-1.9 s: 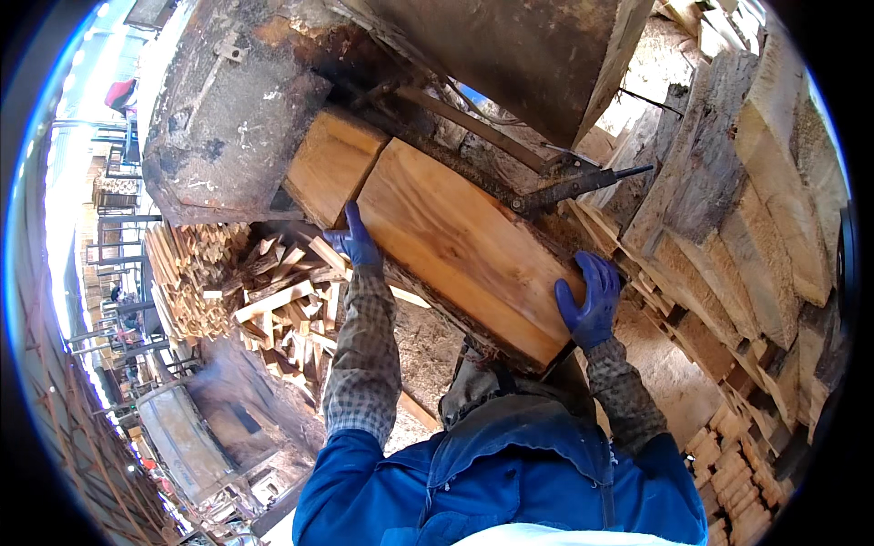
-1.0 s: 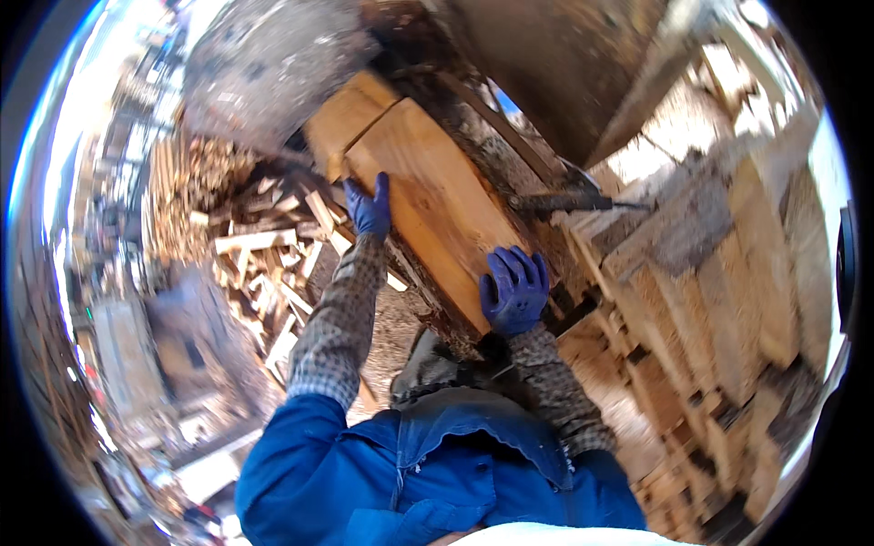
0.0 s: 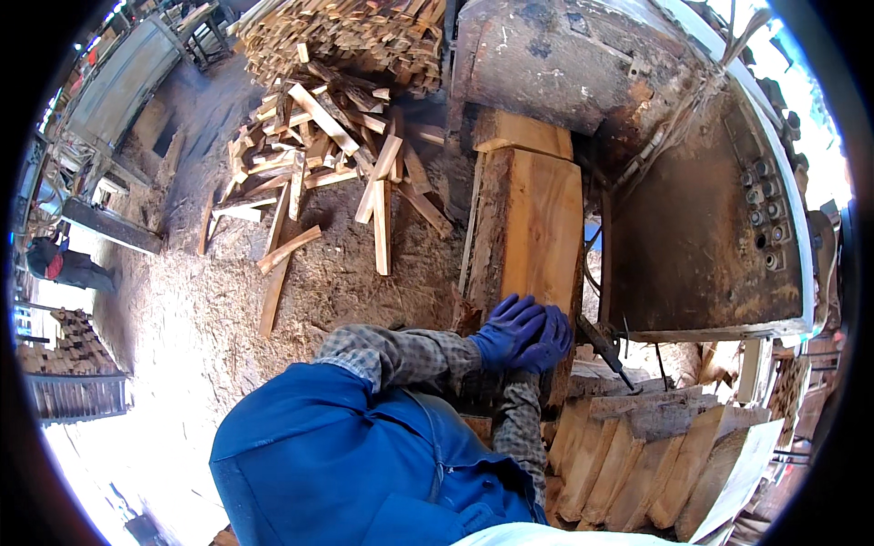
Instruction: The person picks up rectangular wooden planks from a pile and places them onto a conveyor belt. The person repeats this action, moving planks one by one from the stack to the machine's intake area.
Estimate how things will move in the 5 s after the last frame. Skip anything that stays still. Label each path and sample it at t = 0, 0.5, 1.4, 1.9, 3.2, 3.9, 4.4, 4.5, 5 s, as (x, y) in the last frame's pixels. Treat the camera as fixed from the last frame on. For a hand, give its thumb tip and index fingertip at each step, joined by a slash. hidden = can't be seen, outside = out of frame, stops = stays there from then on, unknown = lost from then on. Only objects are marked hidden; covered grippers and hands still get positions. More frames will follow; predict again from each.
orange-brown plank with bark edge: (533, 239) (536, 226) (537, 189) (534, 177) (531, 158) stops
wide rough-sawn wooden plank: hidden hidden outside outside outside outside (568, 513) (568, 485) (530, 300)
left hand: (540, 347)/(546, 313) (543, 329)/(546, 296) (530, 253)/(535, 221) (531, 234)/(533, 203) outside outside/(629, 540) (572, 515)/(597, 487) (574, 488)/(603, 461) (493, 297)/(517, 317)
right hand: (539, 318)/(549, 310) (538, 302)/(549, 294) (606, 393)/(634, 400) outside outside outside (508, 528)/(520, 521) (510, 489)/(524, 483) (548, 455)/(528, 446)

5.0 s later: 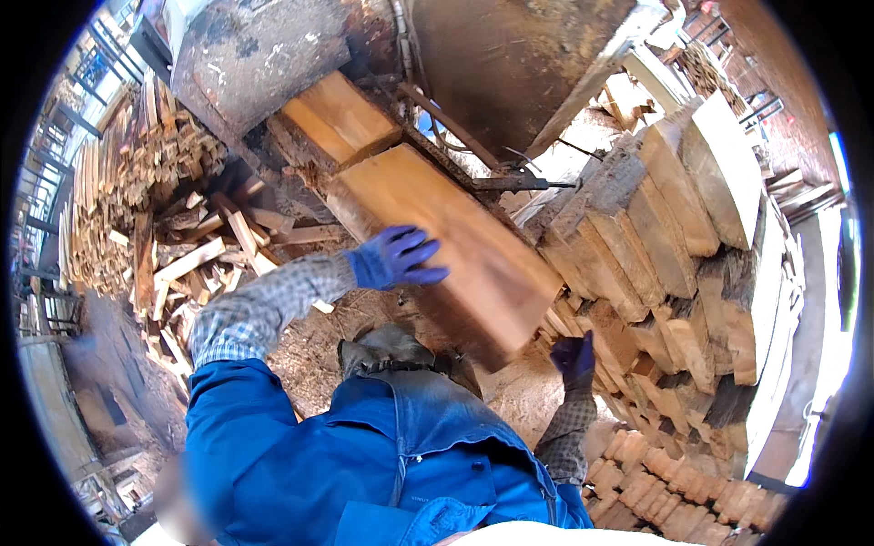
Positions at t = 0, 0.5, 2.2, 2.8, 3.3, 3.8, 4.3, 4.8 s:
wide rough-sawn wooden plank: (444, 253) (403, 228) (458, 232) (427, 216) (420, 205) (381, 168) (368, 148) (372, 151)
left hand: (416, 270)/(451, 268) (367, 229)/(331, 210) (452, 251)/(455, 219) (432, 223)/(437, 194) (422, 215)/(427, 187) (416, 214)/(419, 188) (409, 195)/(404, 177) (388, 181)/(386, 163)
right hand: (589, 332)/(566, 341) (511, 303)/(496, 314) (524, 432)/(521, 430) (501, 447)/(495, 449) (491, 436)/(485, 438) (497, 384)/(494, 386) (500, 365)/(496, 374) (511, 360)/(505, 368)

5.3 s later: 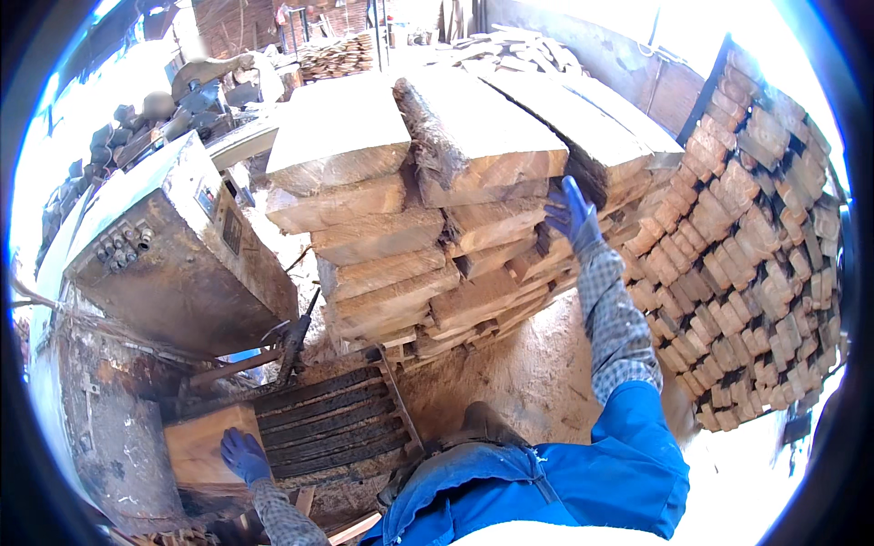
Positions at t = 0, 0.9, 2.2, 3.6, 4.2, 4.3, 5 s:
wide rough-sawn wooden plank: (212, 445) (199, 450) (174, 458) (174, 458) (174, 458) (174, 458) hidden
pale plank with dark knot: (339, 130) (339, 130) (321, 132) (271, 425) (293, 445) (279, 448) (209, 447)
left hand: (246, 436)/(231, 430) (229, 440)/(214, 433) (272, 158)/(271, 166) (252, 459)/(248, 460) (285, 483)/(275, 499) (265, 478)/(257, 493) (284, 431)/(256, 425)
right hand: (566, 184)/(556, 188) (567, 138)/(560, 158) (375, 152)/(400, 130) (325, 442)/(279, 425) (377, 381)/(390, 395) (362, 384)/(371, 398) (360, 405)/(362, 411)

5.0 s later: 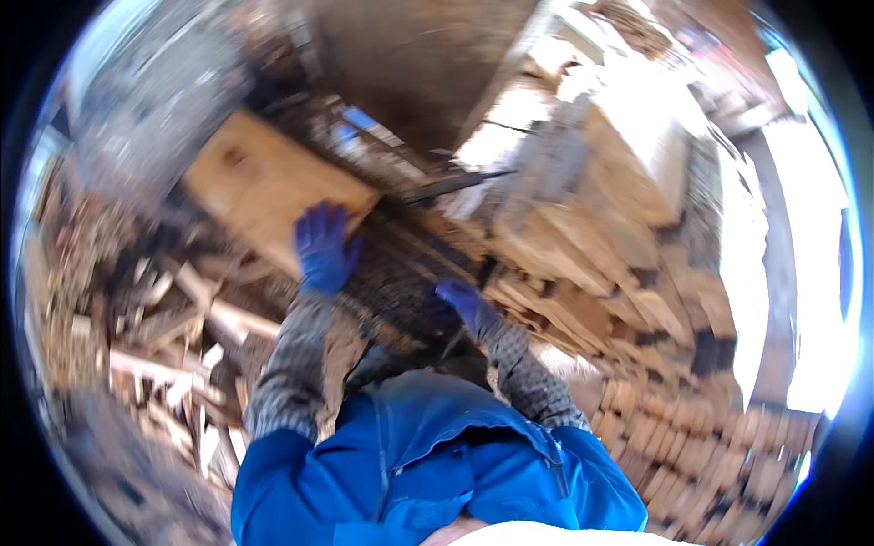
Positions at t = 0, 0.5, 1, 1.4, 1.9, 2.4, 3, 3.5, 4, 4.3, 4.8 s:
pale plank with dark knot: (273, 184) (286, 196) (246, 177) stops
tan rectangular wooden plank: (639, 143) (639, 143) (661, 133) (671, 156) (587, 231) (567, 255) (419, 294) (362, 258) (375, 268) (368, 249) (353, 224)
left hand: (355, 236)/(337, 206) (353, 225)/(337, 196) (586, 90)/(567, 99) (589, 97)/(584, 118) (477, 226)/(496, 233) (443, 246)/(485, 171) (372, 303)/(353, 266) (309, 249)/(300, 223) (415, 273)/(398, 248) (398, 267)/(382, 242) (399, 266)/(383, 238)
right hand: (440, 287)/(432, 290) (601, 319)/(597, 308) (648, 202)/(665, 208) (646, 206)/(661, 213) (587, 319)/(579, 289) (524, 288)/(520, 273) (548, 330)/(533, 324) (459, 271)/(450, 273) (463, 410)/(467, 407) (487, 382)/(486, 382) (468, 296)/(467, 285)

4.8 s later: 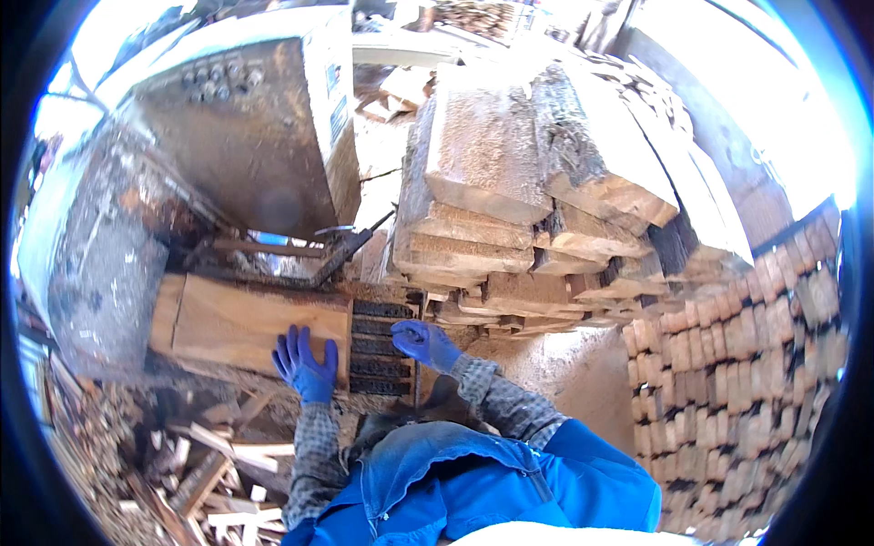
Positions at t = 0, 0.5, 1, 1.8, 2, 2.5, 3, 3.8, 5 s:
tan rectangular wooden plank: (262, 328) (243, 327) (237, 324) (223, 324) (223, 326) (217, 326) (220, 323) (179, 315) (179, 315)
thick plank with shaggy bark edges: (601, 143) (601, 143) (603, 150) (559, 138) (555, 138) (561, 140) (550, 140) (514, 238) (328, 338)
left hand: (327, 344)/(302, 328) (312, 344)/(289, 328) (295, 342)/(275, 327) (272, 337)/(253, 322) (264, 337)/(245, 322) (255, 334)/(240, 323) (251, 328)/(234, 316) (400, 233)/(423, 234) (276, 378)/(295, 361)
right hand: (398, 340)/(395, 331) (623, 229)/(643, 228) (668, 196)/(660, 203) (624, 206)/(600, 213) (617, 188)/(593, 197) (618, 169)/(598, 168) (595, 170)/(597, 173) (566, 337)/(595, 300) (411, 287)/(405, 281)

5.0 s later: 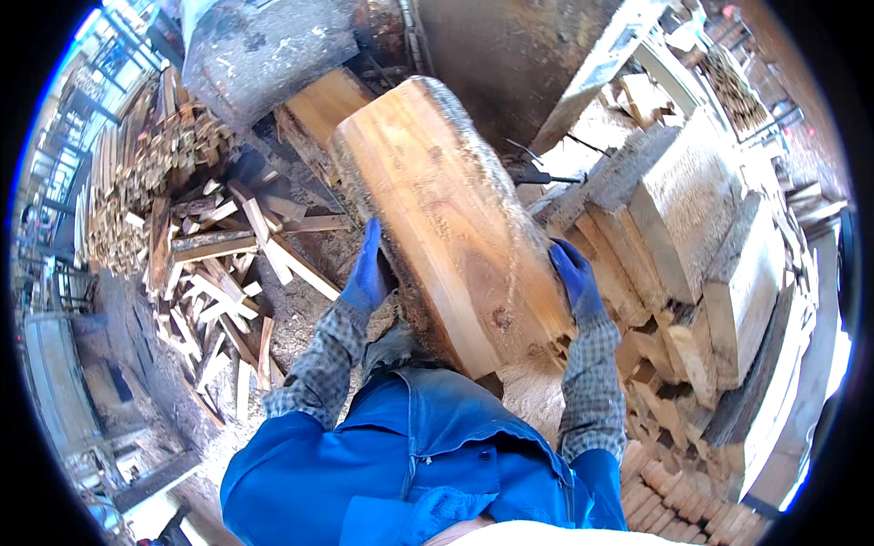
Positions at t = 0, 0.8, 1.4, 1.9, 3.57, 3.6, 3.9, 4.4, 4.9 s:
thick plank with shaggy bark edges: (448, 225) (428, 222) (409, 210) (415, 197) (365, 161) (363, 161) (357, 152) (353, 140) (352, 121)
left hand: (381, 218)/(406, 219) (339, 155)/(320, 152) (314, 148)/(311, 151) (354, 219)/(330, 217) (319, 207)/(334, 215) (319, 205)/(334, 212) (350, 202)/(328, 189) (421, 187)/(406, 153) (404, 167)/(390, 139)
right hand: (555, 250)/(551, 241) (478, 293)/(499, 266) (461, 279)/(467, 249) (450, 267)/(454, 239) (396, 188)/(397, 176) (395, 187)/(397, 175) (386, 180)/(386, 169) (467, 180)/(465, 168) (487, 241)/(489, 231)

